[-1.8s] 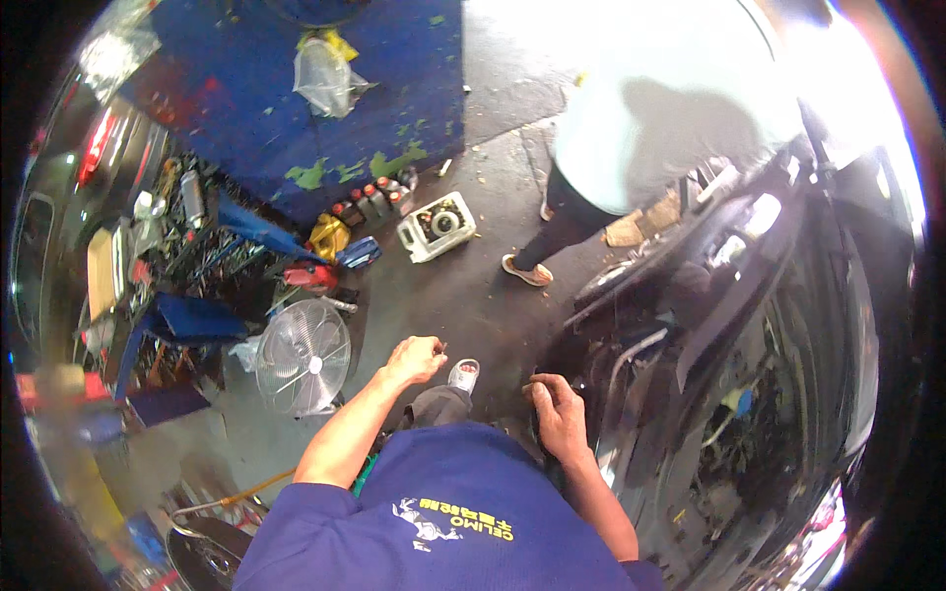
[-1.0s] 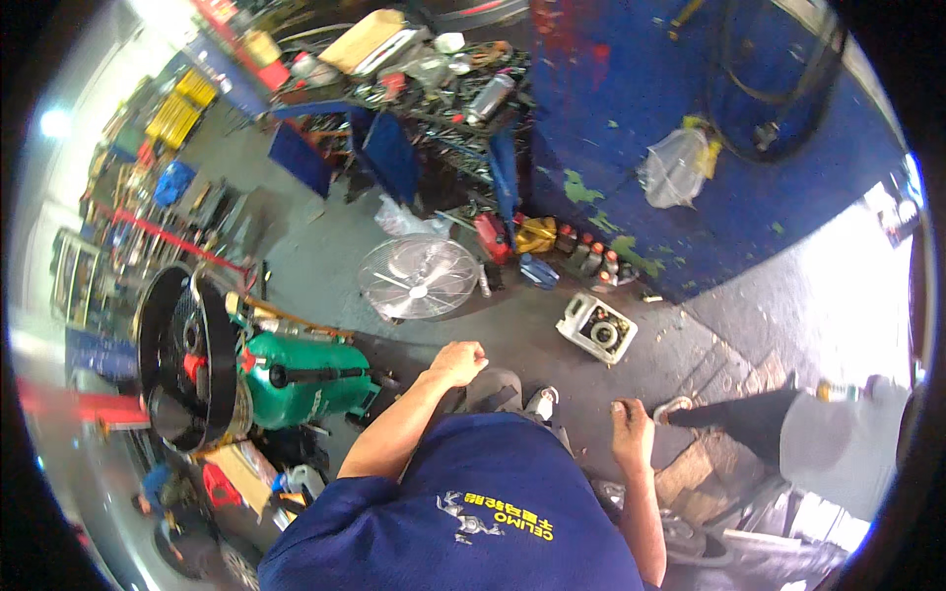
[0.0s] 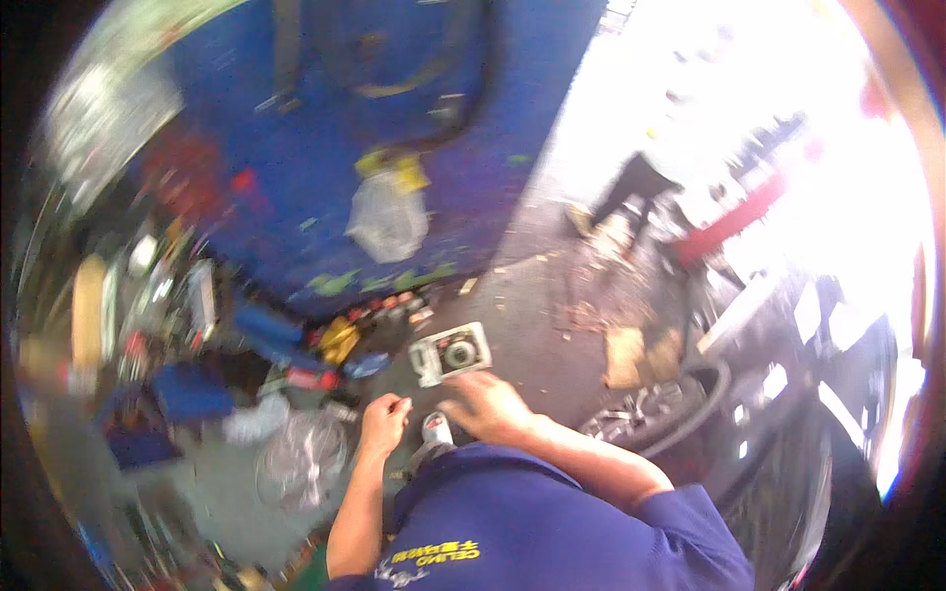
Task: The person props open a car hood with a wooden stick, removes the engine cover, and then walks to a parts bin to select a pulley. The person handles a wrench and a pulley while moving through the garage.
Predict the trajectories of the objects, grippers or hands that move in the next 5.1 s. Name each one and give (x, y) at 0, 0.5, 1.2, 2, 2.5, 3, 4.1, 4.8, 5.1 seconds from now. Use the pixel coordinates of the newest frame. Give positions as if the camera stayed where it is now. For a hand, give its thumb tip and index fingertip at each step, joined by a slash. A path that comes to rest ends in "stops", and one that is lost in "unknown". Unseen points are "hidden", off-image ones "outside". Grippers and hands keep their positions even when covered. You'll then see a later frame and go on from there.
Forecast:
left hand: (412, 401)/(410, 407) (565, 291)/(578, 290) (592, 204)/(606, 217) (548, 121)/(557, 126) (528, 89)/(537, 93) (486, 35)/(493, 39) (374, 16)/(382, 16) (319, 15)/(326, 12) (306, 19)/(311, 15)
right hand: (447, 406)/(451, 384) (546, 343)/(545, 298) (644, 378)/(645, 388) (642, 189)/(640, 196) (609, 143)/(610, 149) (578, 94)/(579, 100) (482, 44)/(487, 50) (403, 21)/(406, 24) (370, 9)/(373, 13)

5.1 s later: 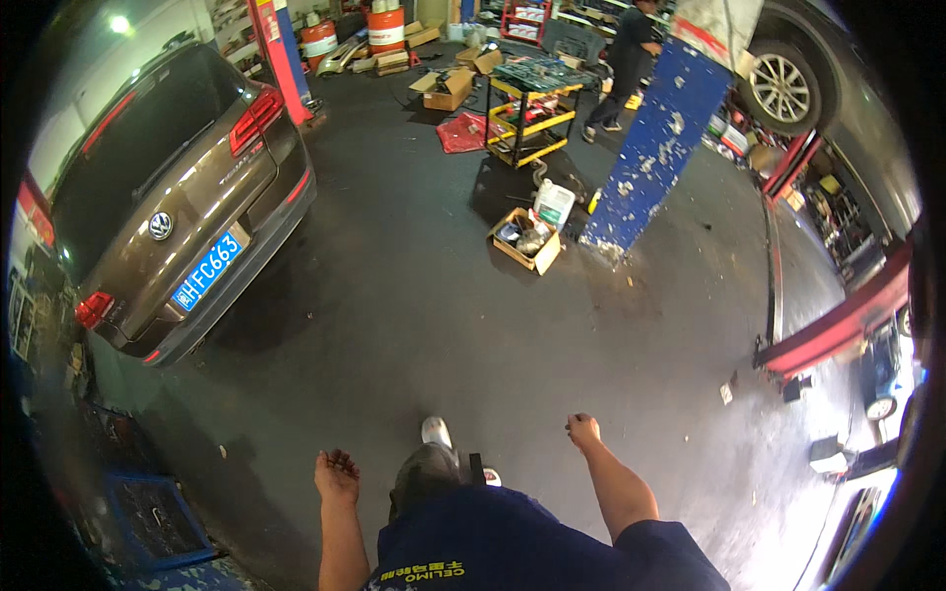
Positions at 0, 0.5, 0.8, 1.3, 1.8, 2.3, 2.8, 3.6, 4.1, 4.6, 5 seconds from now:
left hand: (322, 453)/(337, 455) (323, 281)/(336, 284) (332, 231)/(343, 233) (310, 209)/(320, 208) (342, 127)/(349, 129) (357, 107)/(363, 108) (366, 87)/(371, 89) (371, 59)/(376, 62) (364, 52)/(368, 56) (344, 56)/(349, 59) (376, 80)/(377, 81)
right hand: (569, 419)/(568, 425) (532, 389)/(531, 399) (510, 329)/(510, 339) (457, 178)/(459, 188) (472, 195)/(475, 204) (458, 143)/(457, 151) (468, 105)/(468, 111) (445, 86)/(444, 92) (445, 76)/(445, 80) (436, 71)/(438, 75) (400, 65)/(401, 66)

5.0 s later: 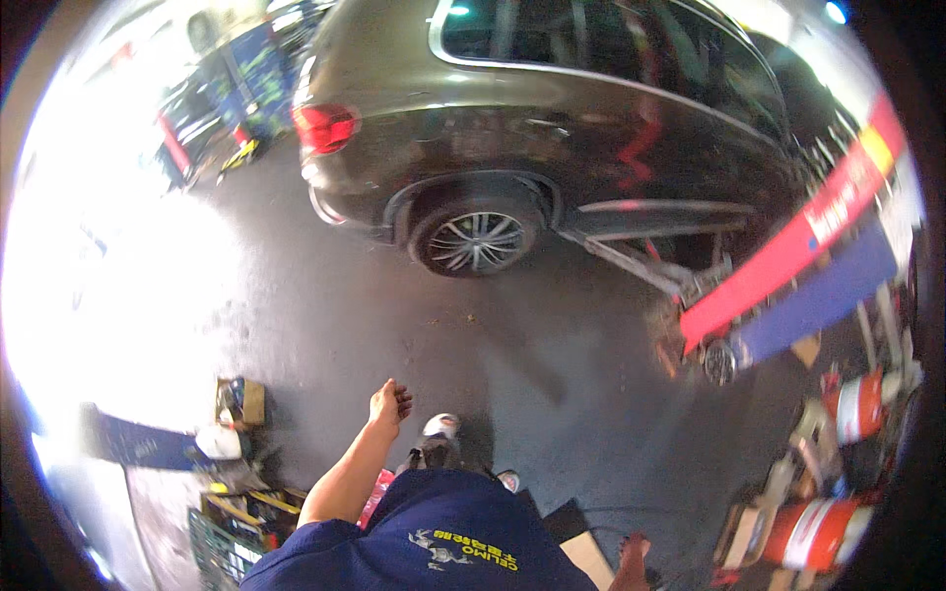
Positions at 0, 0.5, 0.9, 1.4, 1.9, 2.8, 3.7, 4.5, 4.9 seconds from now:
left hand: (393, 376)/(407, 386) (255, 360)/(268, 364) (231, 424)/(242, 425) (236, 345)/(241, 355) (198, 215)/(200, 219) (264, 140)/(262, 144) (379, 63)/(378, 67) (436, 36)/(437, 40) (446, 37)/(447, 39)
right hand: (636, 528)/(635, 528) (455, 389)/(458, 395) (395, 309)/(402, 317) (262, 237)/(267, 242) (318, 222)/(323, 226) (318, 125)/(319, 129) (391, 61)/(391, 65) (465, 50)/(464, 52) (492, 49)/(491, 52)

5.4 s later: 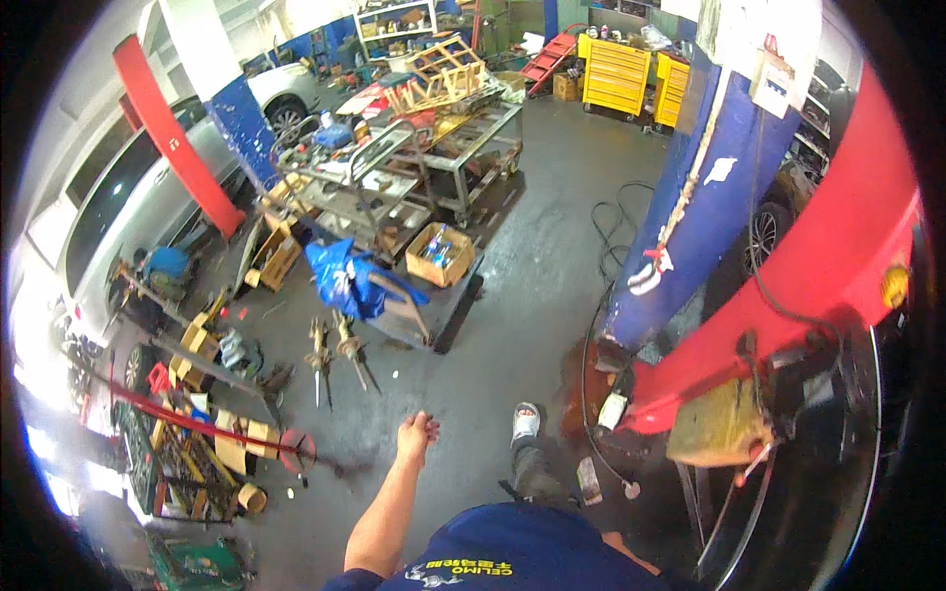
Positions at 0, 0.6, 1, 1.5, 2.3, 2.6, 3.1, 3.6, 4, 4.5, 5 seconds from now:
left hand: (421, 415)/(430, 418) (422, 292)/(430, 297) (491, 158)/(494, 164) (511, 135)/(516, 139) (515, 81)/(519, 84) (494, 82)/(498, 84) (460, 68)/(463, 70) (435, 73)/(437, 74) (414, 79)/(417, 80) (390, 64)/(391, 66) (396, 63)/(397, 66)
right hand: (593, 530)/(591, 539) (585, 277)/(582, 284) (603, 315)/(598, 321) (628, 171)/(627, 175) (601, 139)/(604, 141) (571, 85)/(572, 87) (532, 80)/(533, 82) (498, 81)/(500, 83) (449, 60)/(450, 63) (454, 64)/(455, 66) (419, 55)/(420, 57)

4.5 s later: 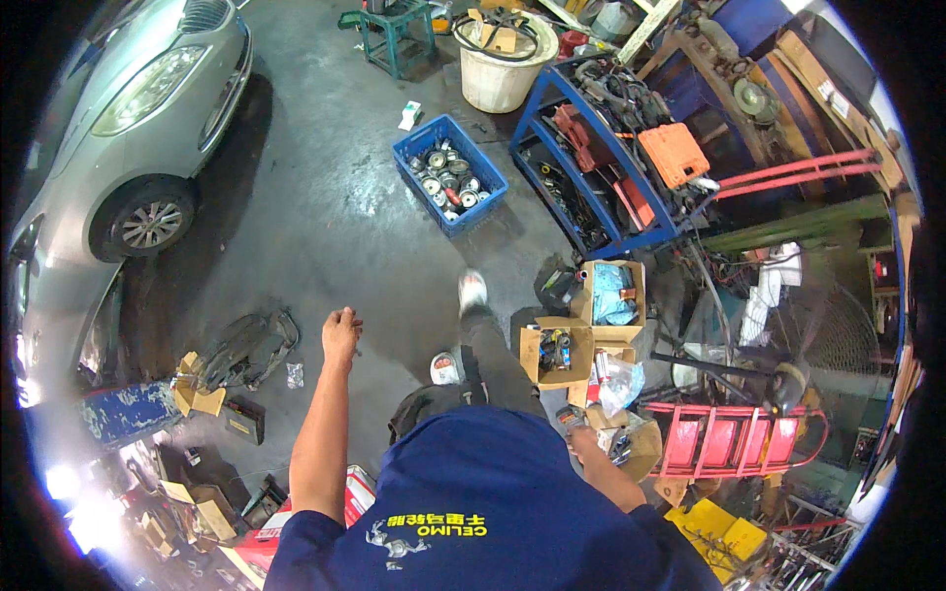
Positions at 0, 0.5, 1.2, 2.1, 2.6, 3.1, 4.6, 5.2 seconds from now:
round silver metal pulley: hidden hidden hidden (457, 168) (465, 180) (464, 193) (414, 113) (494, 236)
left hand: (348, 311)/(355, 316) (401, 244)/(399, 258) (404, 255)/(395, 255) (404, 258)/(396, 256) (405, 258)/(396, 255) (405, 255)/(397, 253) (376, 181)/(368, 186) (406, 264)/(397, 271)
right hand: (567, 424)/(565, 427) (531, 205)/(529, 212) (458, 178)/(464, 176) (468, 167)/(466, 169) (475, 177)/(471, 180) (458, 194)/(461, 194) (434, 107)/(425, 113) (494, 229)/(493, 238)

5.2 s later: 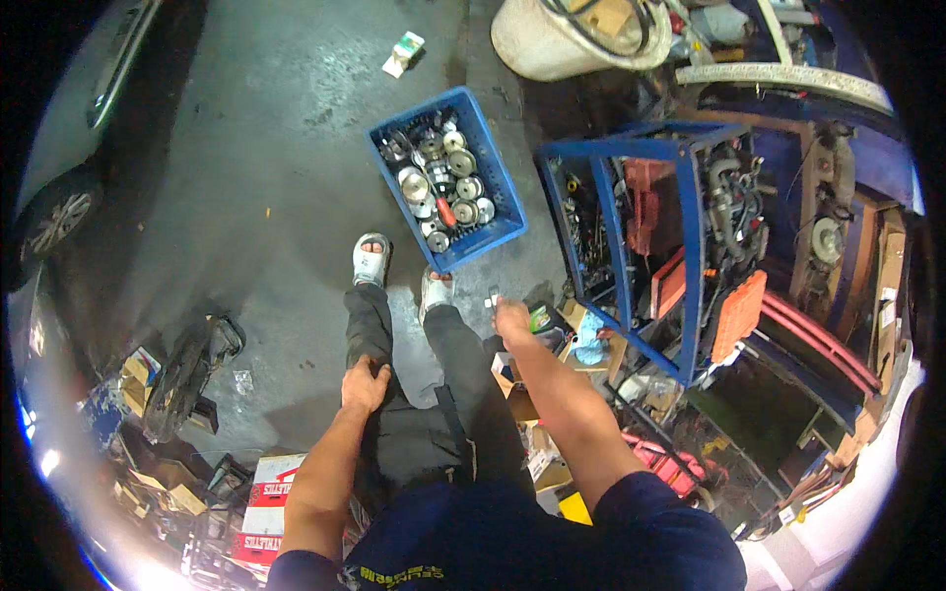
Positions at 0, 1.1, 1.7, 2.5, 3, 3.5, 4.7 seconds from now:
round silver metal pulley: (494, 303) (435, 243) (449, 250) (446, 216) (447, 242) (433, 235) (435, 238)
left hand: (384, 368)/(370, 363) (377, 366)/(368, 367) (377, 354)/(368, 353) (378, 350)/(366, 347) (377, 351)/(367, 350) (375, 351)/(366, 350) (367, 348)/(357, 345)
right hand: (496, 294)/(491, 303) (439, 249)/(435, 235) (441, 247)/(448, 249) (467, 214)/(458, 219) (447, 236)/(449, 249) (431, 229)/(436, 232) (441, 234)/(443, 228)

